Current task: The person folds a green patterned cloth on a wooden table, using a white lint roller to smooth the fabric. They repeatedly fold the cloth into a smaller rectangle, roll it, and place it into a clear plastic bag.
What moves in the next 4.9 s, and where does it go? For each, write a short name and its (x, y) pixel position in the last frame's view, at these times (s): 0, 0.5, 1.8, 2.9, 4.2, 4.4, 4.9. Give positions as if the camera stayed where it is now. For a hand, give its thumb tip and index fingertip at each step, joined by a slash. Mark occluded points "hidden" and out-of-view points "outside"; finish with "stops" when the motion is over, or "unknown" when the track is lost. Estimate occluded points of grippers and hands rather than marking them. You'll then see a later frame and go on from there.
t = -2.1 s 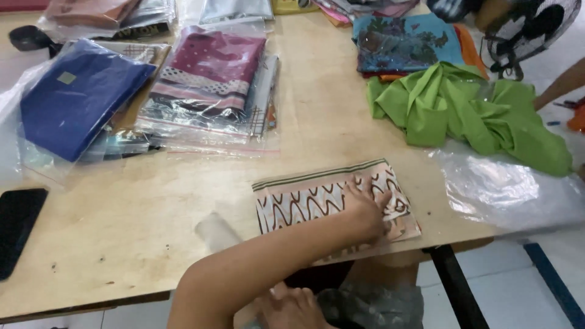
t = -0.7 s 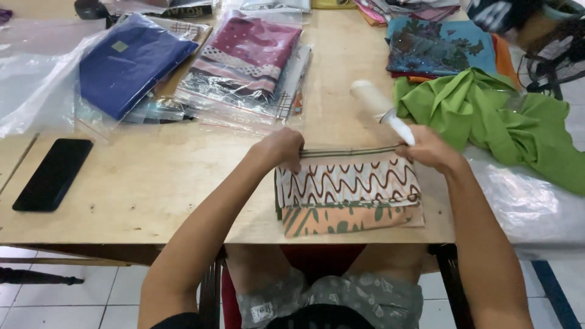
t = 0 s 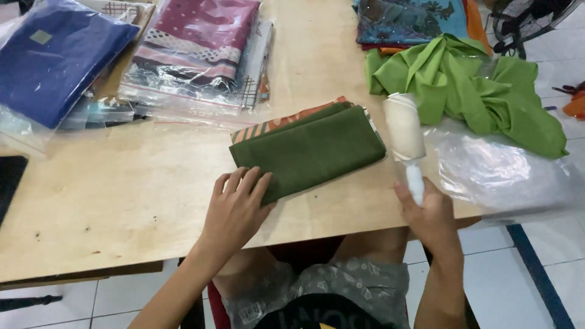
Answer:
green and peach patterned cloth: (309, 153) (305, 145) (305, 145) (305, 145) (310, 156) (323, 173) (325, 186)
white lint roller: (408, 146) (378, 139) (214, 196) (322, 165) (373, 104) (381, 111) (431, 97)
left hand: (272, 207)/(270, 176) (280, 196)/(271, 167) (373, 167)/(367, 139) (278, 197)/(284, 167) (264, 181)/(268, 162) (284, 246)/(292, 226) (303, 261)/(306, 261)
right hand: (390, 186)/(401, 199) (374, 170)/(392, 188) (270, 251)/(273, 242) (348, 202)/(359, 195) (361, 147)/(359, 136) (398, 195)/(386, 164) (442, 125)/(452, 119)

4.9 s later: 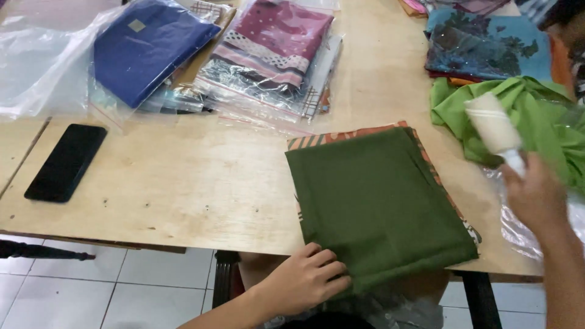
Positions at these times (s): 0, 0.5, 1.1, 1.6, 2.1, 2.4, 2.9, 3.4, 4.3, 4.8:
green and peach patterned cloth: (377, 208) (375, 210) (363, 209) (417, 237) (435, 34) (370, 170) (374, 174) stops
white lint roller: (499, 135) (533, 186) (541, 181) stops
left hand: (342, 280)/(344, 279) (337, 278)/(353, 265) (340, 273)/(356, 262) (323, 196)/(358, 174) unknown
right hand: (506, 167)/(518, 161) (543, 210)/(563, 186) (442, 263)/(429, 234) (550, 217)/(527, 214) (568, 57)/(552, 60) (454, 216)/(428, 199) (364, 181)/(361, 149) (359, 160)/(353, 131) (370, 146)/(371, 123) (393, 126)/(402, 99)

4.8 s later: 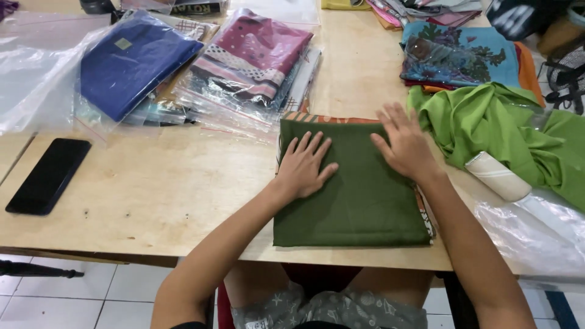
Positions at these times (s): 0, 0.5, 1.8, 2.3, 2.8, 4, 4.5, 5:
green and peach patterned cloth: (349, 181) (349, 181) (348, 189) (351, 183) (351, 188) (348, 215) (350, 200) (345, 175)
left hand: (337, 164)/(328, 140) (324, 136)/(312, 125) (332, 145)/(317, 139) (336, 148)/(318, 135) (325, 151)/(311, 135) (299, 228)/(308, 222) (283, 167)/(302, 148) (291, 136)/(299, 122)
right hand: (372, 136)/(379, 111) (366, 136)/(376, 124) unknown

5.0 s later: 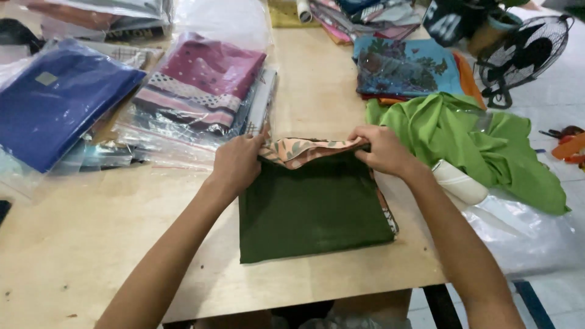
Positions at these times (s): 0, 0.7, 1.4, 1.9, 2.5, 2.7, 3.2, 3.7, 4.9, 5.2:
green and peach patterned cloth: (314, 199) (315, 220) (317, 220) (317, 220) (317, 220) (317, 220) (317, 220) (317, 220) (318, 213) (319, 203)
white lint roller: (470, 192) (470, 192) (475, 189) (407, 201) (395, 204) (327, 223) (315, 205) (259, 223) (352, 148) (368, 127)
left hand: (253, 163)/(260, 147) (287, 235)/(307, 207) (292, 215)/(295, 184) (298, 230)/(291, 185) (303, 232)/(282, 184) (299, 237)/(272, 190) (404, 227)/(387, 185) (369, 228)/(383, 194) (253, 204)/(247, 183) (258, 184)/(257, 172)
right hand: (356, 153)/(350, 144) (334, 242)/(326, 201) (485, 206)/(494, 190) (413, 244)/(424, 221) (389, 253)/(410, 241) (338, 264)/(351, 242) (346, 262)/(342, 271) (313, 274)/(317, 273) (362, 188)/(374, 170) (378, 170)/(383, 161)

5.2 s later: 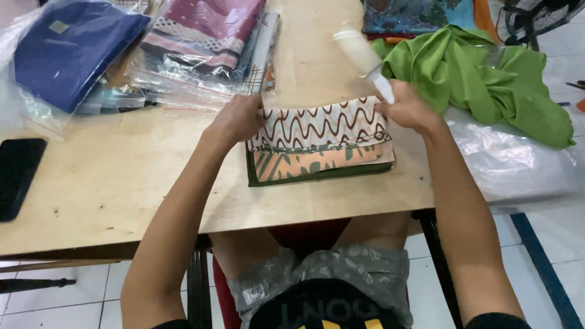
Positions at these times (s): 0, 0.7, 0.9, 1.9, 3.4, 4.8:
green and peach patterned cloth: (320, 143) (313, 145) (313, 146) (316, 151) hidden (315, 164)
white lint roller: (367, 64) (414, 141) (344, 157) (461, 121) stops
left hand: (261, 123)/(259, 113) (250, 188)/(266, 176) (273, 193)/(277, 161) (266, 140)/(257, 121) unknown
right hand: (376, 108)/(382, 100) (405, 178)/(410, 179) (347, 193)/(357, 197) (380, 115)/(384, 97) unknown

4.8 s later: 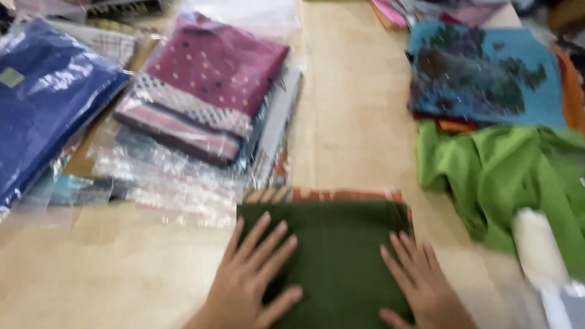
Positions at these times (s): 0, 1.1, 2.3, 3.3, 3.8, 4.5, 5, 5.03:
left hand: (300, 287)/(294, 238) (326, 304)/(316, 251) (321, 255)/(303, 200) (316, 247)/(303, 200) (315, 246)/(303, 200) (315, 245)/(303, 199) (314, 244)/(307, 205) (314, 244)/(307, 205)
right hand: (378, 307)/(382, 248) (323, 313)/(326, 257) (354, 233)/(363, 189) (354, 234)/(368, 192) stops

